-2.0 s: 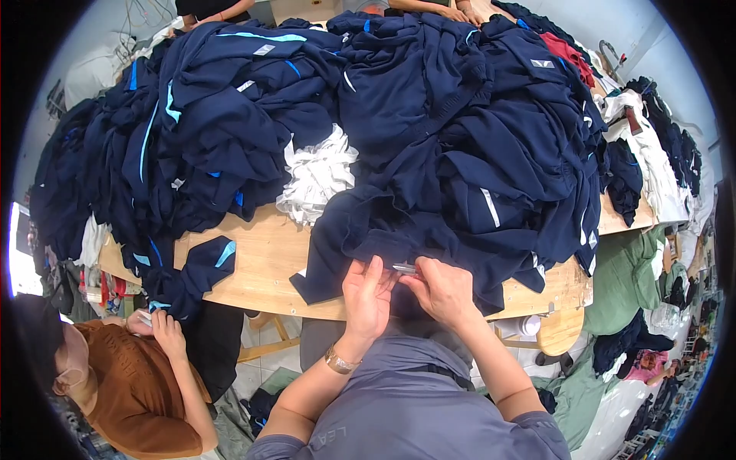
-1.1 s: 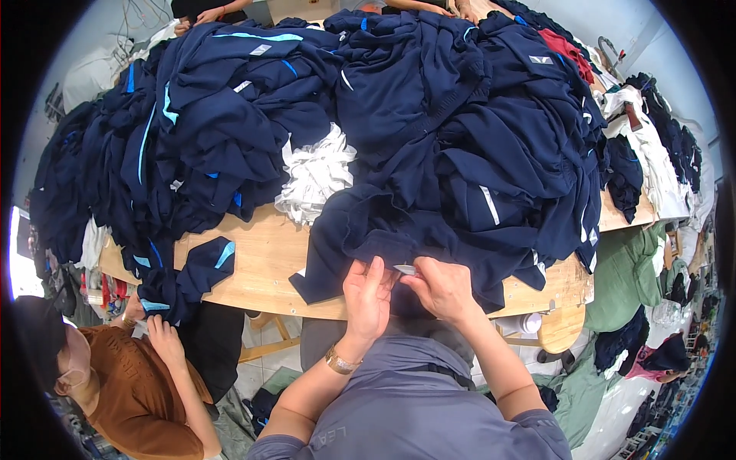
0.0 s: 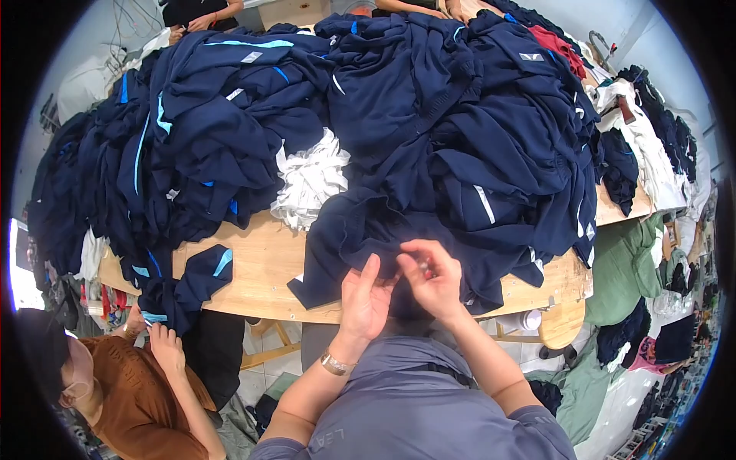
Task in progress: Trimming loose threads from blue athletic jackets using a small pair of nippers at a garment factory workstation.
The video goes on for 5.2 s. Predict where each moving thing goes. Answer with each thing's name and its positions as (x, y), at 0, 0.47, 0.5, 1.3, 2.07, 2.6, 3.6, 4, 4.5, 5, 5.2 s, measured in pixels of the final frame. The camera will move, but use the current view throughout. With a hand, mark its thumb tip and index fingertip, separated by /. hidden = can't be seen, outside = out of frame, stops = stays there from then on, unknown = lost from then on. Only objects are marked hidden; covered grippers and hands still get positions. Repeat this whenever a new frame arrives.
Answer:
small thread nippers with red handle: (423, 267) (413, 262) (407, 264) (415, 257) (436, 233) (423, 249) (426, 218) (414, 259) (443, 250) (442, 251) (423, 274)
left hand: (371, 258)/(381, 253) (366, 257)/(376, 250) (366, 258)/(375, 252) (364, 255)/(377, 249) (365, 260)/(376, 243) (365, 263)/(375, 249) (405, 277)/(395, 238) (410, 278)/(388, 242) (419, 276)/(421, 254) (402, 257)/(399, 254) (401, 257)/(398, 253)
right hand: (399, 261)/(405, 246) (403, 270)/(413, 261) (399, 275)/(411, 265) (405, 268)/(419, 262) (413, 245)/(409, 235) (401, 257)/(396, 247) (408, 231)/(410, 231) (397, 264)/(410, 268) (426, 256)/(427, 264) (442, 259)/(433, 273) (421, 281)/(436, 284)

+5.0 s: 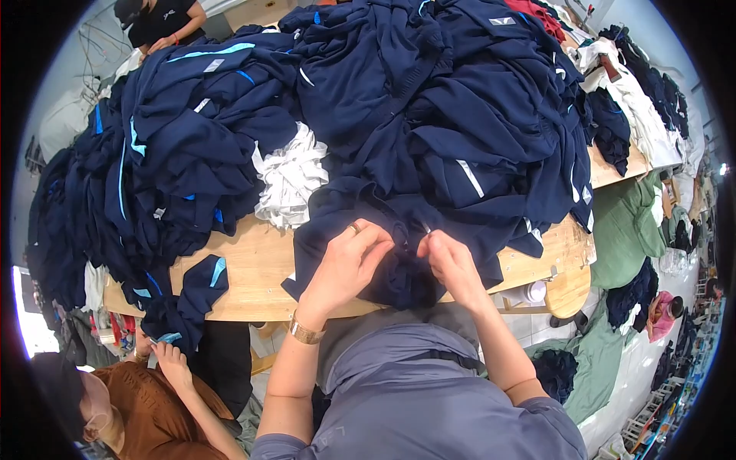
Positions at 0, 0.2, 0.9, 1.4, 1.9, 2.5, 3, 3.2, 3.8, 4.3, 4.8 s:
small thread nippers with red handle: (429, 232) (412, 258) (454, 249) (417, 283) (449, 215) (413, 263) (415, 267) (426, 277) (454, 242) (417, 247) (415, 248)
navy athletic jacket: (379, 239) (380, 238) (383, 253) (377, 255) (379, 248) (376, 248) (377, 246) (375, 247) (371, 241) stops
left hand: (387, 244)/(383, 241) (386, 244)/(382, 240) (362, 240)/(357, 248) (331, 231)/(365, 232) (352, 234)/(341, 222) (340, 230)/(319, 217) (364, 243)/(387, 252) (360, 239)/(383, 246) (365, 244)/(384, 256) (361, 244)/(379, 248) (365, 239)/(370, 250)
right hand: (429, 242)/(423, 256) (409, 267)/(427, 267) (452, 252)/(448, 266) (393, 302)/(413, 275) (411, 228)/(430, 231) (389, 260)/(408, 248) (398, 254)/(405, 250) (397, 264)/(410, 267) (416, 282)/(439, 264) (407, 258)/(430, 251) (407, 262)/(429, 253)

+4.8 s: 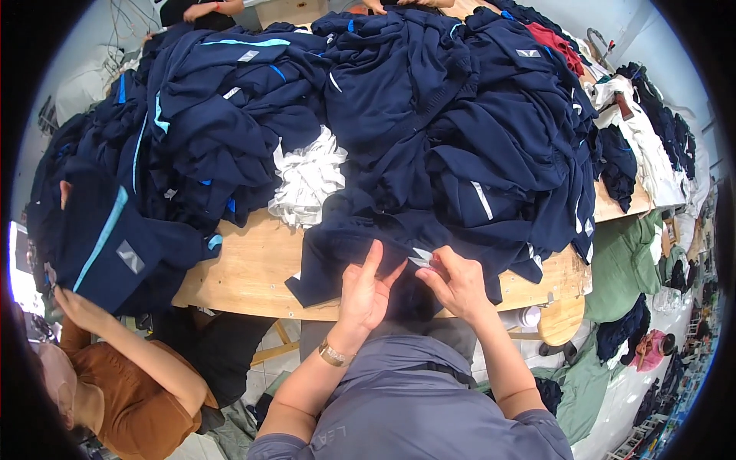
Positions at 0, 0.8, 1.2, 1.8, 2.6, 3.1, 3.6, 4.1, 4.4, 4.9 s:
small thread nippers with red handle: (425, 260) (416, 268) (440, 252) (420, 259) (452, 273) (413, 268) (428, 261) (406, 307) (408, 301) (444, 245)
left hand: (378, 246)/(382, 257) (383, 245)/(385, 279) (381, 246)/(380, 283) (376, 243)/(391, 267) (374, 247)/(392, 267) (378, 247)/(393, 267) (379, 246)/(395, 272) (375, 248)/(393, 269) (372, 250)/(395, 264) (394, 262)/(378, 244)
right hand: (416, 272)/(437, 266) (407, 280)/(430, 269) (423, 265)/(436, 264) (407, 273)/(425, 259) (430, 277)/(439, 267) (404, 278)/(420, 271) (411, 275)/(423, 264) (405, 290)/(404, 271) (406, 283)/(412, 250) (427, 244)/(426, 236)

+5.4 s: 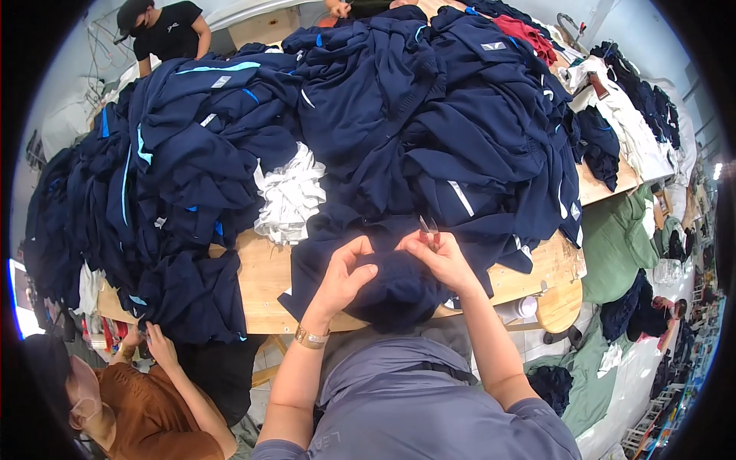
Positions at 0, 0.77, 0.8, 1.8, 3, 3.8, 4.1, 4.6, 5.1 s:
small thread nippers with red handle: (431, 235) (418, 250) (423, 249) (425, 248) (416, 245) (417, 262) (410, 271) (407, 275) (402, 277)
left hand: (377, 268)/(368, 267) (382, 258)/(375, 254) (384, 259)/(376, 255) (379, 257)/(379, 250) (395, 274)/(392, 241) (367, 249)/(375, 234) (368, 253)/(378, 242) (372, 256)/(382, 246) (377, 258)/(386, 248)
right hand: (407, 244)/(399, 253) (389, 255)/(390, 244) (392, 251)/(392, 243) (395, 256)/(398, 256) (402, 249)/(405, 250) (405, 274)/(420, 266) (399, 284)/(417, 269) stops

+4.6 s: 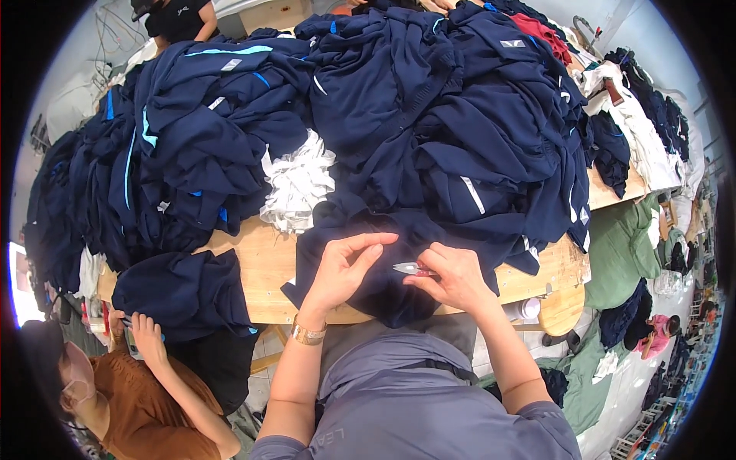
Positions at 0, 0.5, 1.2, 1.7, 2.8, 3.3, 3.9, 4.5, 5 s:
small thread nippers with red handle: (415, 270) (410, 272) (423, 298) (425, 266) (410, 262) (410, 261) (412, 259) (424, 235) (418, 259)
left hand: (381, 249)/(392, 239) (386, 251)/(396, 242) (378, 245)/(383, 226) (389, 243)/(387, 231) (389, 270)/(391, 228) (388, 269)/(391, 227) (383, 262)/(385, 222) (388, 263)/(390, 231) (384, 264)/(389, 231)
right hand: (406, 282)/(427, 269) (405, 284)/(427, 269) (397, 299)/(398, 291) (413, 262)/(419, 253) (407, 255)/(409, 249) (405, 258)/(409, 250) (394, 259)/(399, 245) (407, 243)/(407, 246) (399, 253)/(405, 247)

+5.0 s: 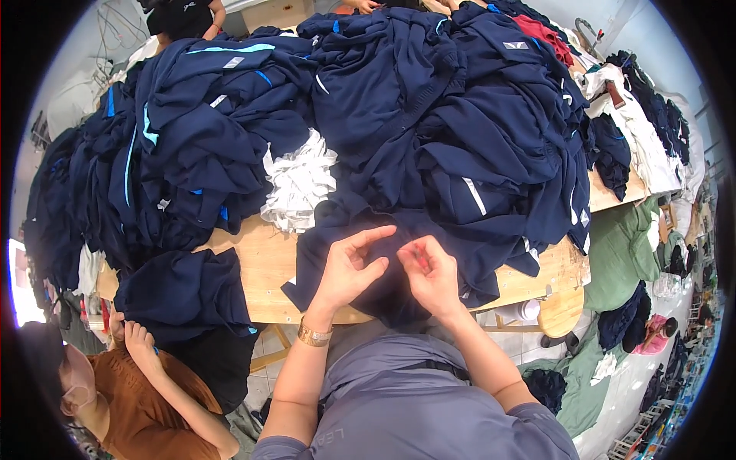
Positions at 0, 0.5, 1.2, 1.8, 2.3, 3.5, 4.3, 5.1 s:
small thread nippers with red handle: (420, 260) (416, 232) (406, 227) (419, 227) (398, 243) (410, 243) (410, 246) (399, 256)
navy athletic jacket: (384, 256) (384, 257) (367, 257) (343, 262) (323, 259) (325, 260) (326, 261) (355, 253)
left hand: (386, 264)/(391, 231) (378, 248)/(377, 225) (338, 249)/(336, 248) (265, 243)/(272, 241) (250, 262)/(246, 263) (259, 259)/(249, 256) (259, 262)/(248, 257) (349, 257)/(354, 255)
right hand: (401, 253)/(407, 248) (400, 238)/(405, 251) (389, 237)/(390, 248) (392, 237)/(386, 226) (377, 254)/(374, 253) (390, 254)/(386, 253) (391, 256)/(387, 255) (377, 262)/(374, 250)

